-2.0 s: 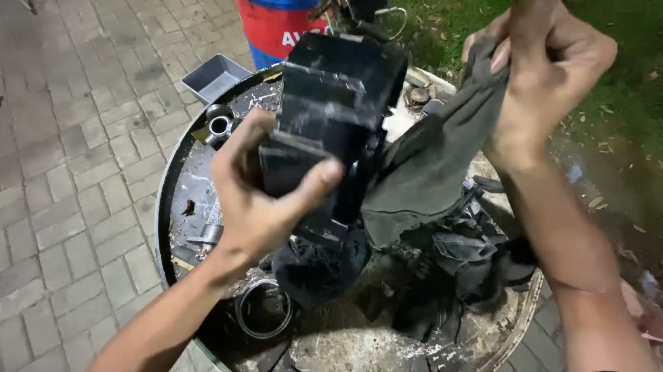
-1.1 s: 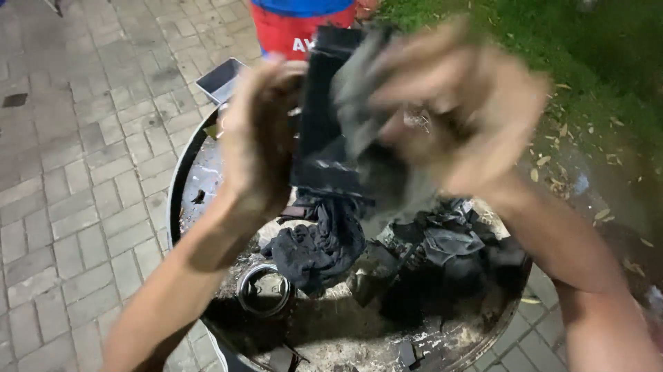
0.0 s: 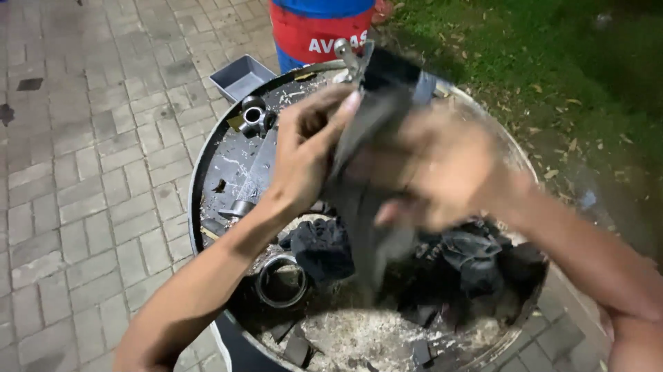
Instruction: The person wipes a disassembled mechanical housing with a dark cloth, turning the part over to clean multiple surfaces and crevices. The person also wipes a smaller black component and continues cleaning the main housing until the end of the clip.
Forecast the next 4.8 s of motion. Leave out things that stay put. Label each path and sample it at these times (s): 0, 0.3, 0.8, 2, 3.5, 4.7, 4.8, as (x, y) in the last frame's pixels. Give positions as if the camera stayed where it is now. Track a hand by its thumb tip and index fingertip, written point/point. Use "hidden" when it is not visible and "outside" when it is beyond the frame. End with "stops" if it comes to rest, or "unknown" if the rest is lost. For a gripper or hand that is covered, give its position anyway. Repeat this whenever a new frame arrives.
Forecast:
black metal engine housing: (381, 98) (354, 96) (338, 113) (333, 100) (373, 77) (411, 150) (409, 149)
olive-grey cloth: (368, 181) (379, 143) (406, 190) (412, 122) (419, 104) (533, 80) (547, 79)
left hand: (355, 100)/(371, 101) (340, 90)/(353, 71) (299, 82)/(321, 84) (311, 100)/(299, 111) (392, 123)/(360, 26) (355, 95)/(355, 62) (366, 97)/(359, 69)
right hand: (377, 224)/(353, 177) (408, 173)/(385, 152) (456, 162)/(449, 166) (423, 154)/(411, 158) (400, 142)/(412, 133) (617, 30)/(615, 16) (636, 17)/(629, 1)

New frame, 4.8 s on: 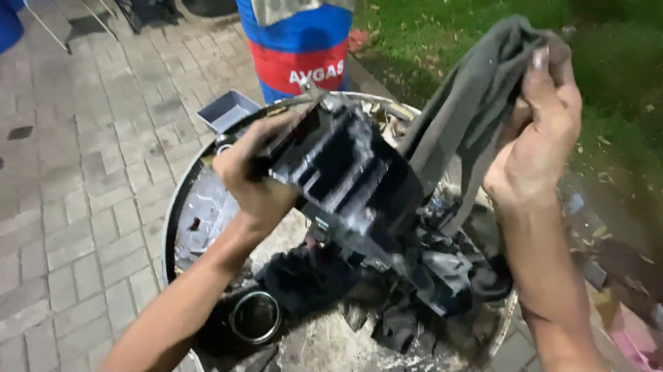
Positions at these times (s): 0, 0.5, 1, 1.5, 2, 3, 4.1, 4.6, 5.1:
black metal engine housing: (352, 186) (344, 171) (351, 167) (352, 175) (350, 177) (350, 173) (349, 170) (341, 171) (335, 168)
olive-grey cloth: (471, 114) (419, 140) (399, 145) (393, 147) (397, 143) (410, 148) (391, 171) (396, 191) (370, 128)
left hand: (307, 142)/(297, 118) (300, 137)/(293, 113) (302, 148)/(297, 118) (308, 143)/(298, 116) (311, 144)/(300, 119) (309, 153)/(297, 120) (302, 141)/(296, 117) (298, 134)/(295, 118) (293, 129)/(294, 96)
right hand: (530, 60)/(525, 46) (441, 139)/(433, 133) (422, 170)/(409, 175) (426, 167)/(411, 174) (432, 161)/(417, 169) (441, 166)/(429, 178) (416, 192)/(404, 189) (424, 204)/(404, 185) (381, 130)/(364, 98)

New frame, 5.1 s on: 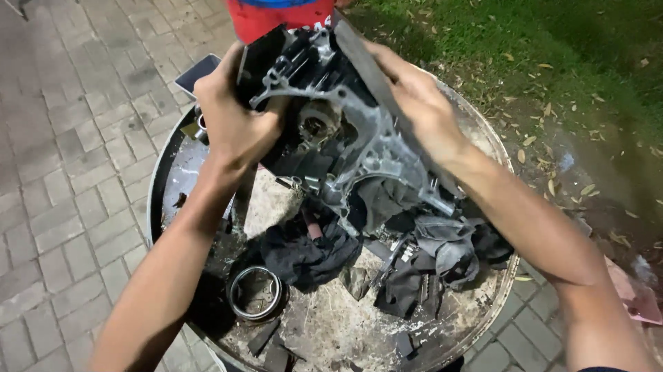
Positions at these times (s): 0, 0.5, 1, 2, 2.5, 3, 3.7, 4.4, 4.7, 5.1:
black metal engine housing: (337, 124) (331, 126) (339, 124) (319, 137) (336, 139) stops
olive-grey cloth: (373, 77) (399, 191) (410, 146) (398, 169) stops
left hand: (281, 84)/(280, 42) (274, 96)/(270, 39) (289, 79)/(267, 62) (272, 101)/(236, 135) (361, 118)/(354, 66) unknown
right hand: (383, 81)/(362, 44) (398, 73)/(397, 88) (424, 42)/(427, 48) (543, 36)/(423, 11) (476, 51)/(360, 44) (421, 58)/(389, 78) (370, 122)/(368, 87) (367, 136)/(359, 126) (373, 141)/(360, 124) (369, 139)/(354, 129)

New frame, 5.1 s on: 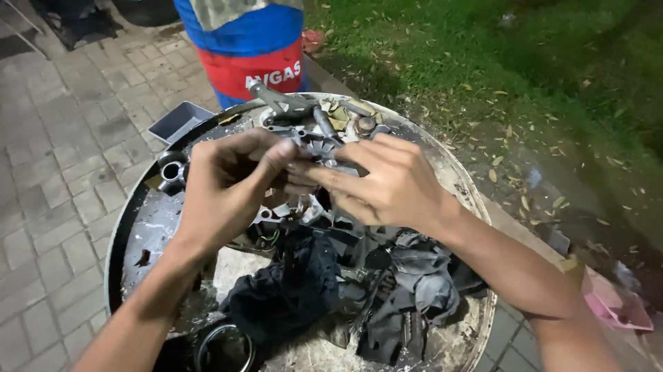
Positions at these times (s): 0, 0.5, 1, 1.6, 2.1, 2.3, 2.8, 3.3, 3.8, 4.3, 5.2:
black metal engine housing: (300, 191) (300, 191) (300, 191) (281, 187) (285, 175) (286, 163) (290, 165) (276, 173) (272, 173) (273, 170) (263, 173)
dark navy rag: (285, 289) (285, 289) (285, 289) (285, 289) (285, 289) (285, 289) (285, 289) (285, 289) (270, 302) (281, 297) (349, 203)
left hand: (296, 151)/(306, 158) (286, 139)/(280, 164) (290, 181)/(296, 160) (241, 163)/(214, 142) (241, 146)/(225, 122) (240, 126)/(217, 92) (245, 120)/(213, 88) (239, 121)/(213, 106) (239, 130)/(207, 110) (238, 125)/(211, 113) (231, 129)/(212, 125)
right hand: (331, 183)/(314, 175) (333, 164)/(324, 155) (333, 167)/(320, 155) (339, 150)/(336, 140) (348, 155)/(348, 153) (349, 141)/(354, 146) (363, 138)/(370, 145) (367, 114)/(370, 124) (297, 313)/(299, 288) (307, 285)/(295, 270) (388, 104)/(381, 96)

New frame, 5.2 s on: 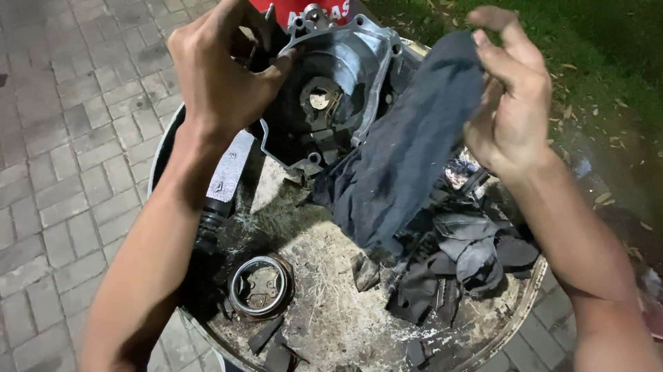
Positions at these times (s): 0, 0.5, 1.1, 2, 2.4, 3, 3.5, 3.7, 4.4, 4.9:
black metal engine housing: (331, 98) (341, 95) (338, 96) (342, 105) (338, 104) (337, 102) (347, 108) (343, 113) (334, 126) (328, 129)
dark navy rag: (404, 155) (359, 222) (337, 254) stops
left hand: (286, 51)/(268, 42) (288, 45)/(268, 38) (290, 47)/(266, 42) (290, 54)/(263, 46) (280, 65)/(252, 26) (276, 51)/(269, 10) (290, 72)/(285, 15) (295, 111)/(325, 27) (288, 93)/(305, 101) (285, 94)/(300, 104)
right hand: (480, 40)/(474, 29) (355, 243)/(344, 200) (414, 114)/(420, 111) (418, 82)/(414, 84) (419, 82)/(415, 84) (402, 92)/(418, 91) (404, 155)/(405, 127) (386, 182)/(389, 140) (371, 255)/(354, 167) (391, 254)/(362, 195)

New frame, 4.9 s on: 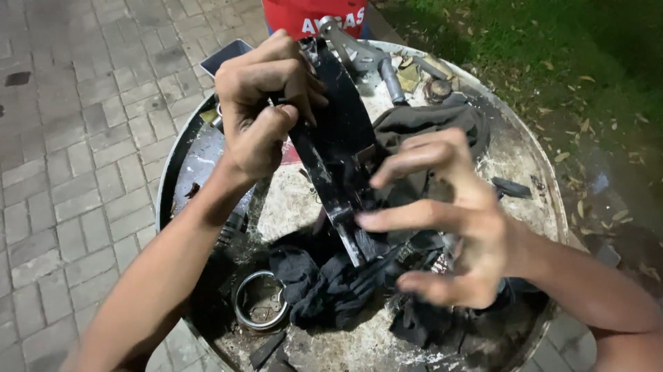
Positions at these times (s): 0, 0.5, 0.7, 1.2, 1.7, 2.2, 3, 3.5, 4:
left hand: (291, 116)/(307, 123) (290, 97)/(310, 118) (289, 93)/(307, 122) (290, 96)/(310, 121) (277, 86)/(299, 125) (283, 85)/(292, 127) (286, 87)/(298, 129) (289, 82)/(295, 123) (280, 84)/(293, 121)
right hand: (394, 282)/(366, 219) (384, 292)/(350, 193) (401, 304)/(364, 219) (399, 307)/(365, 231) (395, 300)/(355, 198) (396, 293)/(354, 194) (422, 223)/(406, 193) (417, 165)/(411, 151) (472, 244)/(470, 222)

